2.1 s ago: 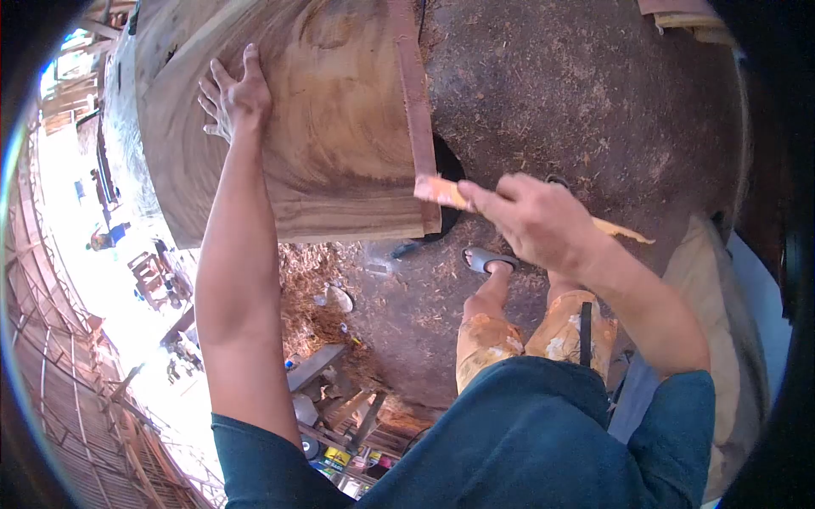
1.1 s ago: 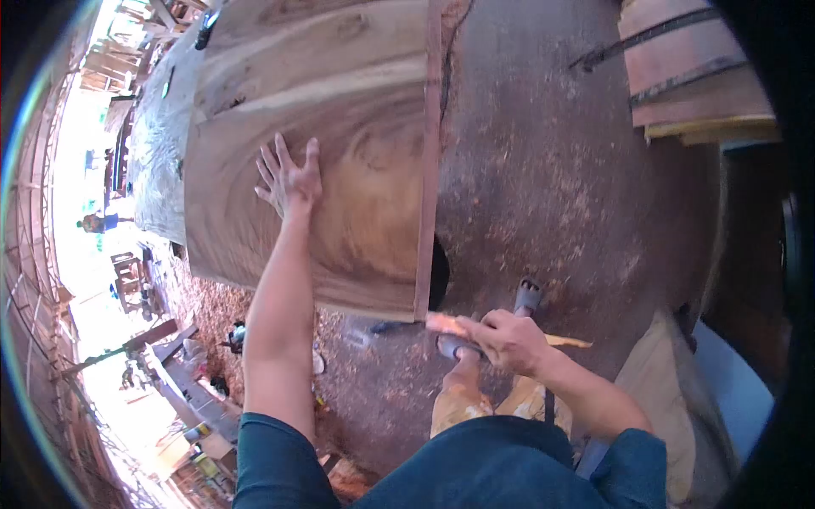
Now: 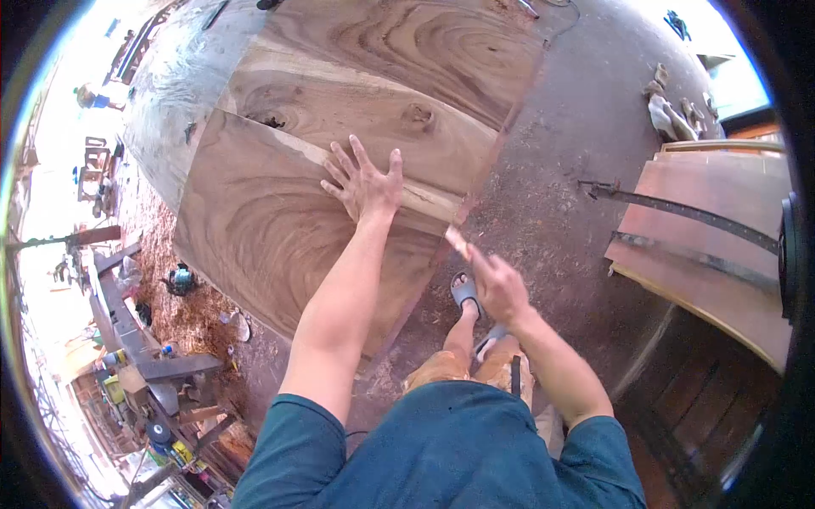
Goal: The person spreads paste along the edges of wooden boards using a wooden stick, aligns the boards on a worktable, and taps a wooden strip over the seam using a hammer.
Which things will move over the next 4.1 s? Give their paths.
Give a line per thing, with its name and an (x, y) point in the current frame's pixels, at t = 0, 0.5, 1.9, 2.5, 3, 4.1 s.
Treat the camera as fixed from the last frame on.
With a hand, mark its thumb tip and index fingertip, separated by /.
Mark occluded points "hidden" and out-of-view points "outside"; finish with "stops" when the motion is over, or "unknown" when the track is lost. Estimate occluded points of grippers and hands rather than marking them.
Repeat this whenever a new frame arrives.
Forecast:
wooden spreading stick: (486, 271) (499, 283) (568, 140) (591, 82) (604, 78) (551, 10)
right hand: (478, 273)/(470, 249) (484, 270)/(475, 246) (567, 126)/(557, 104) (578, 62)/(567, 46) (598, 62)/(586, 46) outside

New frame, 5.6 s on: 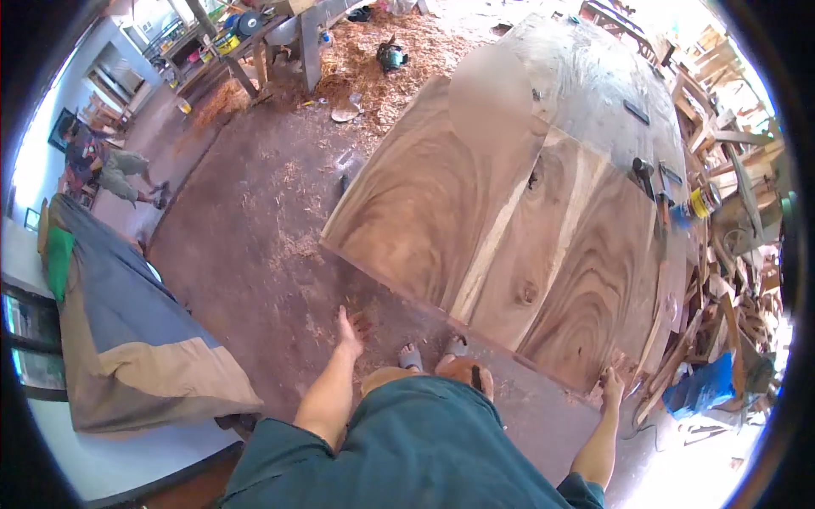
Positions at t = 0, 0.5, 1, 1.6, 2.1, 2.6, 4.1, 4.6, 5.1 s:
wooden panel with batten: (509, 242) (510, 232) (498, 234) (584, 111) (599, 83) (594, 91) (566, 287) (507, 292) (495, 272)
left hand: (340, 308)/(362, 315) (352, 283)/(392, 270) (295, 243)/(345, 235) (462, 3)/outside (447, 14)/(443, 25) (472, 53)/(482, 71) (637, 181)/(622, 156) (588, 257)/(581, 235) (455, 197)/(463, 178)
right hand: (609, 368)/(601, 373) (605, 355)/(598, 359) (611, 395)/(602, 393) (749, 335)/(744, 314) (774, 251)/(765, 251) (772, 321)/(767, 312) unknown

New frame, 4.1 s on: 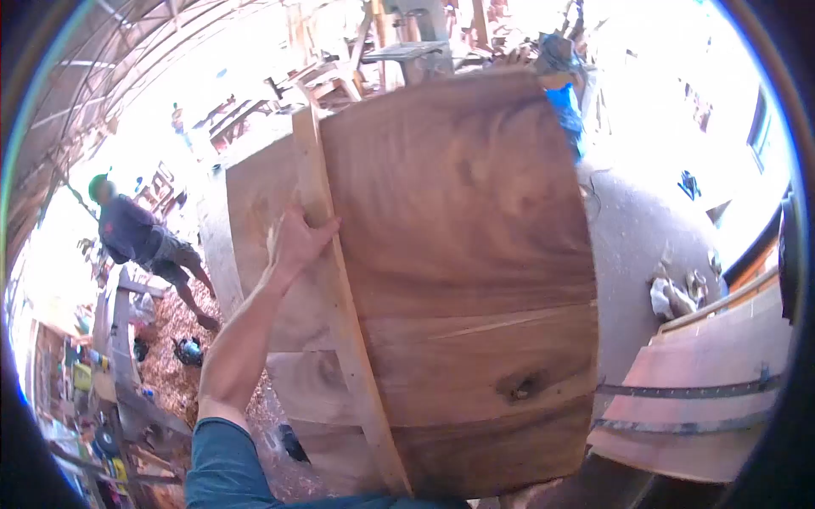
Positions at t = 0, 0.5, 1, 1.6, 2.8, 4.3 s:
wooden panel with batten: (427, 299) (426, 357) (417, 357) (407, 356) (381, 321) (390, 333)
left hand: (333, 220)/(312, 224) (405, 269)/(385, 269) (319, 383)/(305, 369) (263, 419)/(266, 415) (282, 406)/(260, 406) (432, 219)/(405, 214)

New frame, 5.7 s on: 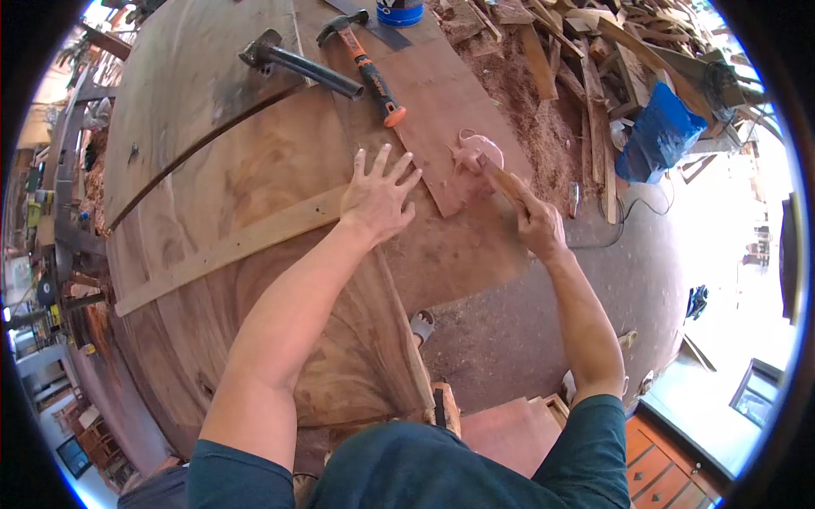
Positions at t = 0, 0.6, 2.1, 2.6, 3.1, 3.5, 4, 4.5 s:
wooden spreading stick: (522, 199) (499, 349) (422, 481) (422, 480) (421, 481) (417, 474) (392, 455) (415, 483)
left hand: (409, 204)/(417, 170) (408, 197)/(414, 157) (263, 304)/(248, 271) stops
right hand: (517, 205)/(512, 174) (494, 334)/(497, 313) (432, 445)/(437, 433) (427, 452)/(428, 440) (434, 444)/(437, 431) (421, 446)/(420, 433) (391, 438)/(399, 431) (426, 451)/(430, 437)

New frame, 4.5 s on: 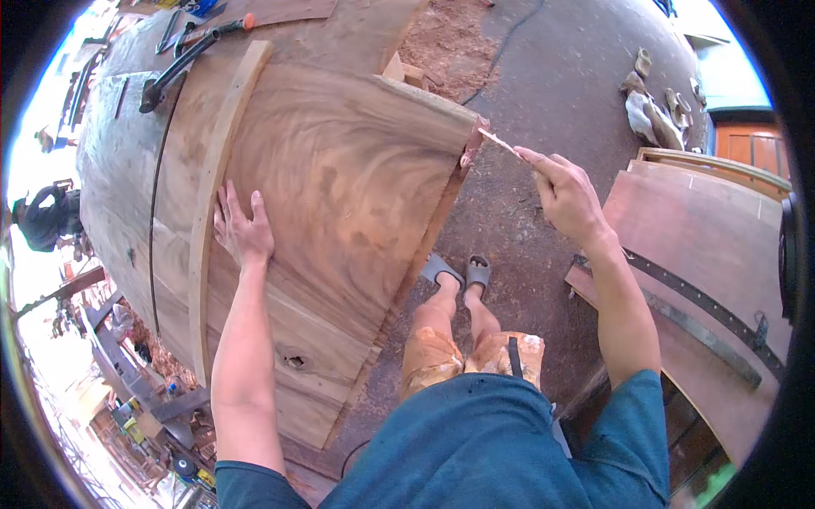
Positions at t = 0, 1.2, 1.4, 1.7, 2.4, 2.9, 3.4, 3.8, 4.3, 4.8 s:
wooden spreading stick: (545, 174) (513, 252) (507, 266) (488, 241) (522, 253) (498, 261) (482, 299) (476, 316) (453, 343) (482, 292)
left hand: (257, 194)/(227, 183) (258, 193)/(227, 182) (258, 194)/(227, 181) (258, 194)/(229, 182) (264, 246)/(231, 229) (264, 246)/(230, 229) unknown
right hand: (538, 176)/(518, 150) (499, 257)/(472, 229) (493, 271)/(466, 246) (484, 244)/(476, 219) (512, 251)/(495, 225) (490, 259)/(472, 234) (472, 296)/(453, 271) (463, 315)/(444, 289) (447, 345)/(426, 324) (466, 287)/(454, 268)

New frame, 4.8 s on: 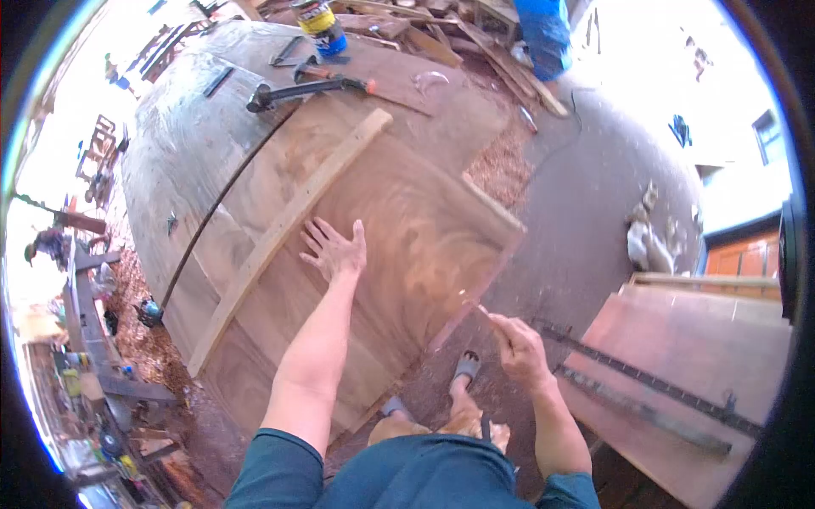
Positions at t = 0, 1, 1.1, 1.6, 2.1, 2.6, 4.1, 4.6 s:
wooden spreading stick: (509, 336) (447, 98) (447, 98) (458, 110) (502, 316) (444, 376) (449, 411) (440, 423)
left hand: (357, 226)/(311, 221) (358, 224)/(313, 215) (358, 222)/(313, 215) (358, 223)/(313, 214) (360, 223)/(314, 217) (297, 331)/(276, 304) unknown
right hand: (499, 331)/(493, 317) (441, 94)/(432, 91) (441, 96)/(431, 93) (453, 113)/(442, 106) (500, 319)/(497, 302) (437, 376)/(441, 361) (437, 406)/(430, 391) (427, 420)/(418, 404)

